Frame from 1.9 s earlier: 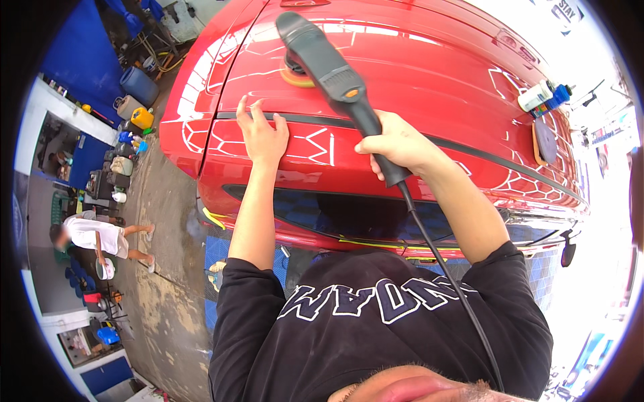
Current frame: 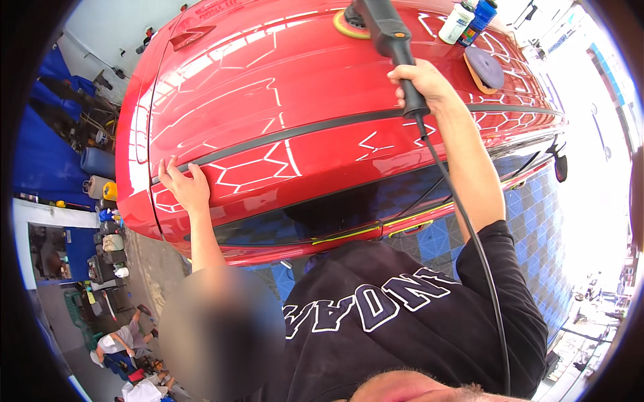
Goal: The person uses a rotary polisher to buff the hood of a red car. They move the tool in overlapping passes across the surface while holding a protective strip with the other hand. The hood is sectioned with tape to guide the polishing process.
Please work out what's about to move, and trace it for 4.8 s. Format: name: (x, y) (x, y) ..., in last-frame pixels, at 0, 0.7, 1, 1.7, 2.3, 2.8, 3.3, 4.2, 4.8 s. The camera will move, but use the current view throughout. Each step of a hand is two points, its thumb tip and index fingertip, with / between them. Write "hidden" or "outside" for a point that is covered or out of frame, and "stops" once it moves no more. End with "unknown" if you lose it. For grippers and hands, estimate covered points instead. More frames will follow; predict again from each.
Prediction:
black rotary polisher with yellow pad: (387, 32) (381, 18) (301, 23) (177, 73) (239, 41) (340, 16) (405, 2) outside (223, 29)
right hand: (389, 72)/(394, 71) (389, 50)/(391, 48) (319, 59)/(325, 56) (192, 102)/(201, 96) (264, 76)/(273, 71) (357, 57)/(361, 56) (411, 33)/(412, 35) (336, 29)/(335, 28) (247, 50)/(251, 44)

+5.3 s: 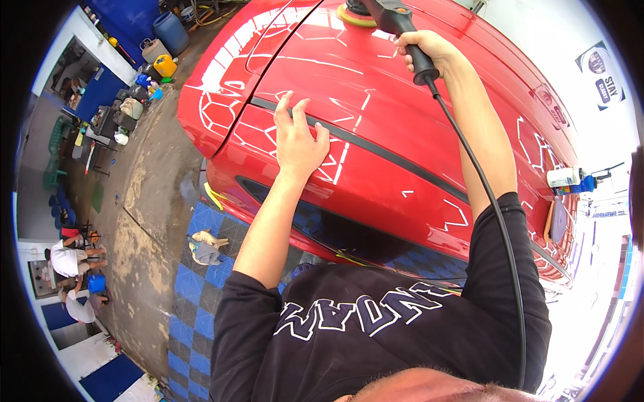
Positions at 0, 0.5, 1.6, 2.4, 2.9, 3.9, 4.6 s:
black rotary polisher with yellow pad: (389, 16) (357, 0) (518, 79) (544, 111) (517, 90) (483, 113) (451, 96)
right hand: (395, 43)/(398, 44) (357, 28)/(361, 30) (509, 102)/(508, 102) (530, 128)/(529, 131) (505, 117)/(504, 116) (471, 159)/(472, 160) (443, 144)/(445, 145)

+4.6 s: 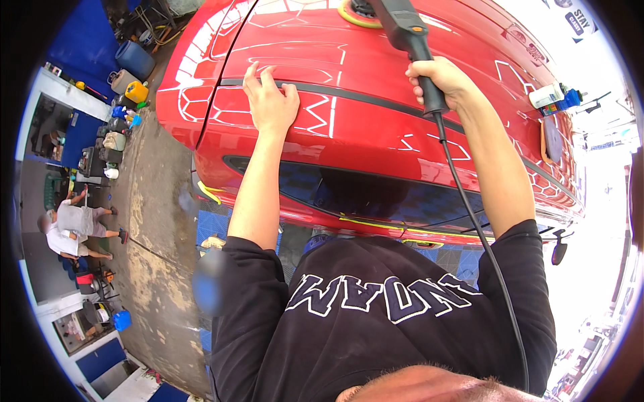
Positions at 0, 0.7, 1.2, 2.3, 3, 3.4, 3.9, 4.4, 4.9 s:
black rotary polisher with yellow pad: (402, 26) (340, 16) (411, 25) (417, 36) (403, 28) (374, 25) (395, 24) (380, 19) (391, 15)
left hand: (284, 85)/(273, 68) (276, 87)/(267, 68) (281, 86)/(271, 68) (367, 73)/(376, 39) outside outside outside outside outside
right hand: (407, 71)/(411, 73) (342, 63)/(349, 69) (414, 71)/(418, 74) (422, 82)/(425, 83) (419, 72)/(419, 77) (390, 67)/(391, 70) (396, 42)/(414, 64) (393, 39)/(405, 49) (410, 49)/(423, 57)

